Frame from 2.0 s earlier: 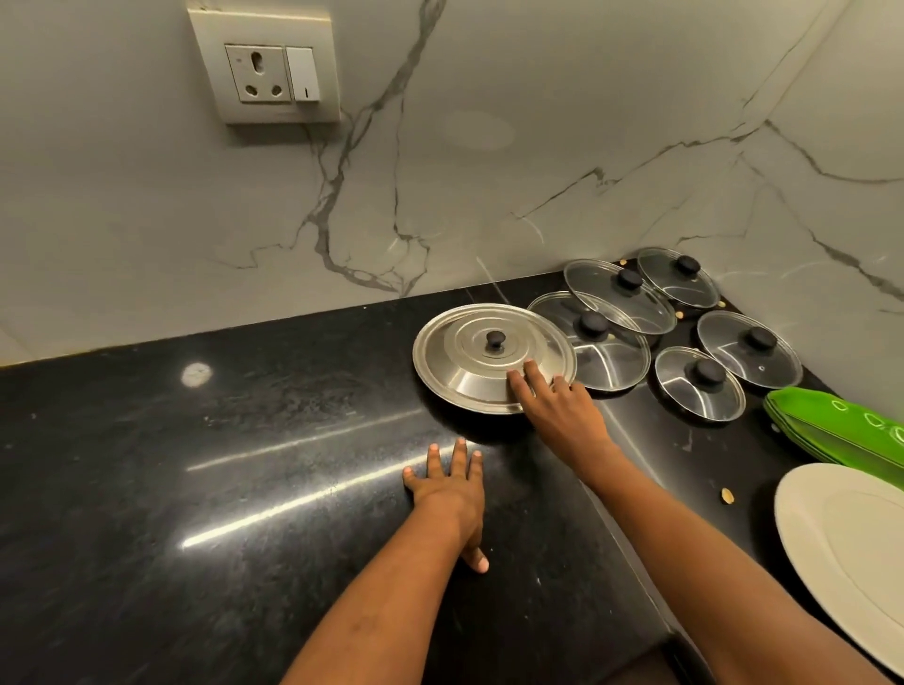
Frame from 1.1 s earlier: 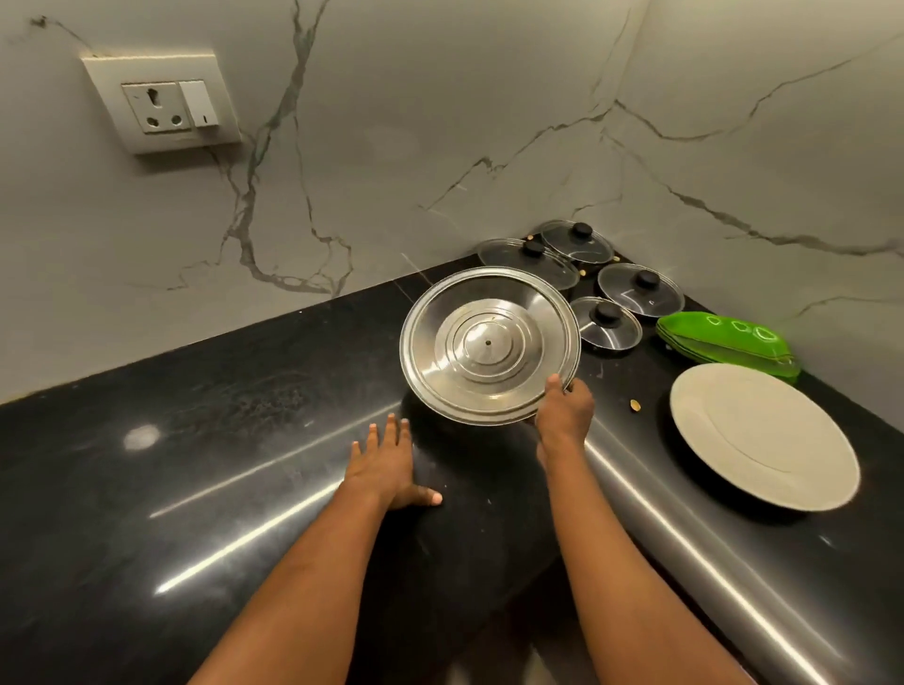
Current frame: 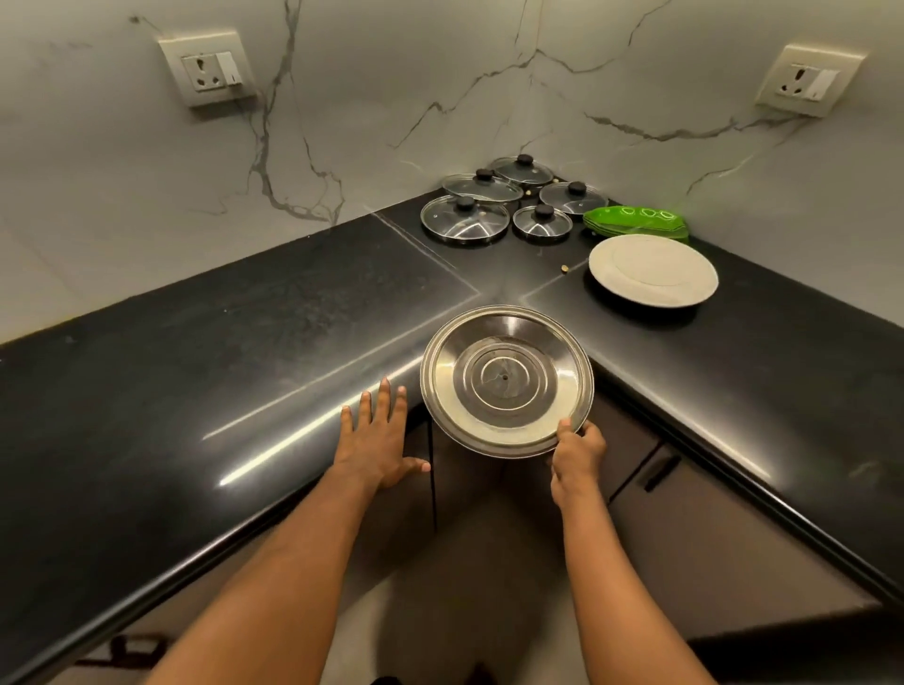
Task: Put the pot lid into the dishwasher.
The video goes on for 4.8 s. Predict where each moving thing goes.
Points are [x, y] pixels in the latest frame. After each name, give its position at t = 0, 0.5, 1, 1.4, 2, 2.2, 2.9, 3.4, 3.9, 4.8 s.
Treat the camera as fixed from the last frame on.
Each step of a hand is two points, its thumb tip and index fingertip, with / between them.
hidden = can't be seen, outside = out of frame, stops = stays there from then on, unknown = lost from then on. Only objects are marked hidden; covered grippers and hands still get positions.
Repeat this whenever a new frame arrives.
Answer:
stainless steel pot lid: [506, 380] [491, 512] outside outside outside outside outside outside outside outside
left hand: [428, 460]/[397, 382] [386, 626]/[367, 511] outside outside outside outside outside outside outside outside
right hand: [562, 420]/[566, 414] [561, 590]/[562, 577] outside outside unknown

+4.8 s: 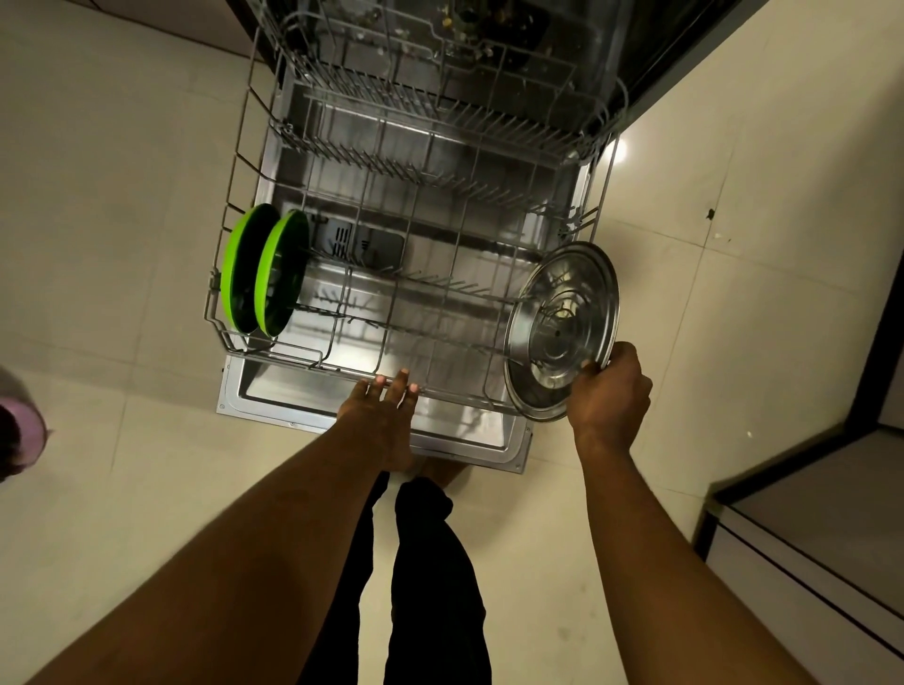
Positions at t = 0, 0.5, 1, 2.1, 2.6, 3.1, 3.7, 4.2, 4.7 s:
stainless steel pot lid: [561, 329] [558, 331] [562, 360] hidden hidden hidden hidden hidden hidden
left hand: [406, 442]/[413, 377] [400, 437]/[414, 372] [365, 467]/[375, 377] unknown
right hand: [589, 362]/[603, 353] [550, 376]/[602, 340] [469, 455]/[514, 390] unknown

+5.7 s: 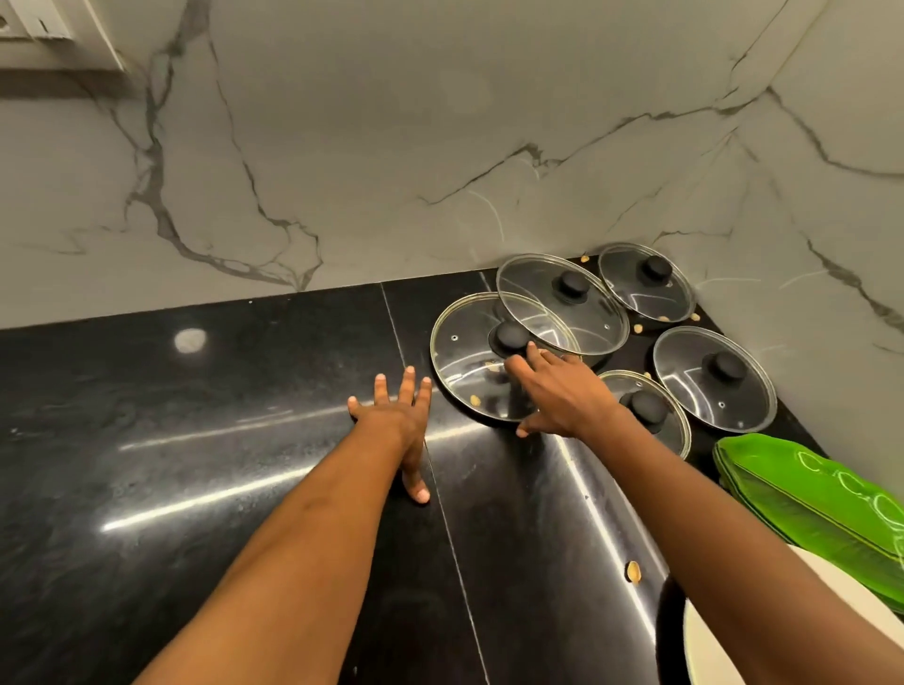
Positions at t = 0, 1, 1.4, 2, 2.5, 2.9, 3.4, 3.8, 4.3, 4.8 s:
large glass lid with black knob: [504, 354] [485, 306] [460, 292] [458, 304] [517, 346] [512, 418] [479, 609] outside outside hidden
left hand: [422, 499]/[425, 378] [419, 498]/[423, 379] [418, 496]/[422, 379] [419, 494]/[421, 378] [418, 501]/[392, 402] [371, 570]/[352, 458] outside/[280, 579] outside outside unknown
right hand: [521, 430]/[512, 362] [506, 354]/[505, 348] [470, 312]/[459, 309] [491, 338]/[481, 317] [552, 382]/[557, 377] [547, 497]/[549, 483] outside outside unknown

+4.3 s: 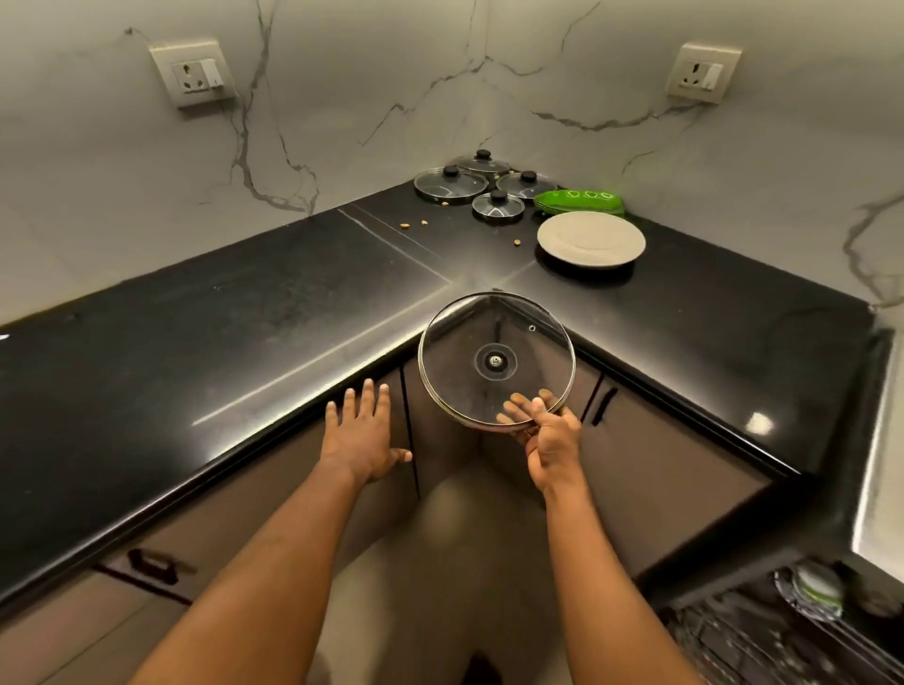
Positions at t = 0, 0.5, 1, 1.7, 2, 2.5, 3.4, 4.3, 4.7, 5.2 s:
large glass lid with black knob: [496, 360] [503, 506] outside outside outside outside outside outside outside outside
left hand: [410, 447]/[380, 380] [393, 638]/[364, 529] outside outside outside outside outside outside stops
right hand: [532, 404]/[536, 394] [554, 610]/[558, 594] outside outside outside outside outside outside outside outside

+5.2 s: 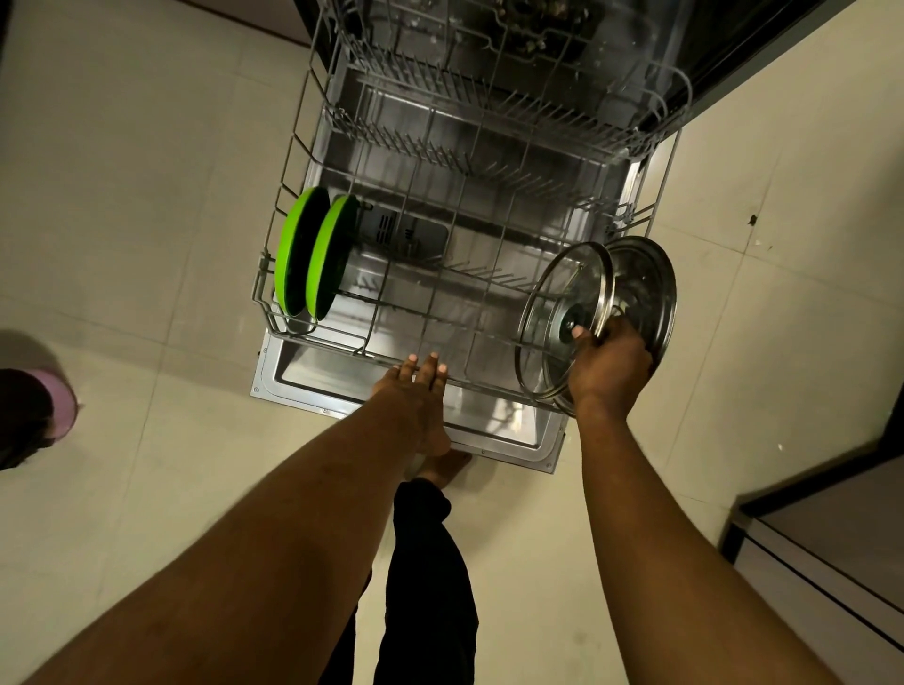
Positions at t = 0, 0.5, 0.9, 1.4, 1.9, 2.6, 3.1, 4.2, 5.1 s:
left hand: [441, 434]/[442, 357] [441, 433]/[441, 358] [425, 423]/[438, 356] [359, 460]/[373, 369] [58, 666]/[12, 407] unknown
right hand: [579, 324]/[595, 320] [580, 325]/[592, 325] [564, 348]/[598, 320] [458, 434]/[488, 383] [188, 615]/[259, 378] unknown

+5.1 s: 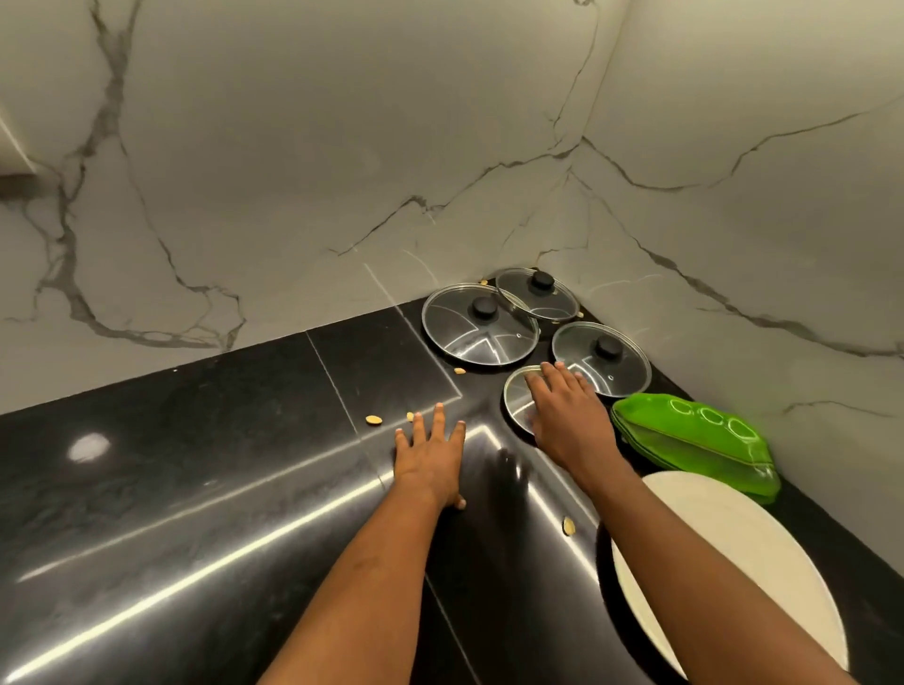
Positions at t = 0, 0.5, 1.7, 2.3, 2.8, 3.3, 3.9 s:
glass lid with black knob: [480, 325] [480, 325] [476, 316] [468, 303] [461, 308] [497, 312] [493, 413]
left hand: [456, 505]/[460, 415] [454, 491]/[474, 402] [455, 483]/[474, 403] [452, 484]/[472, 404] [453, 489]/[472, 403] [456, 494]/[456, 401] [386, 537]/[351, 452]
right hand: [536, 411]/[531, 372] [537, 360]/[524, 346] [511, 359]/[494, 350] [489, 325]/[462, 296] [485, 330]/[471, 304] [534, 328]/[536, 325] [531, 474]/[533, 469]

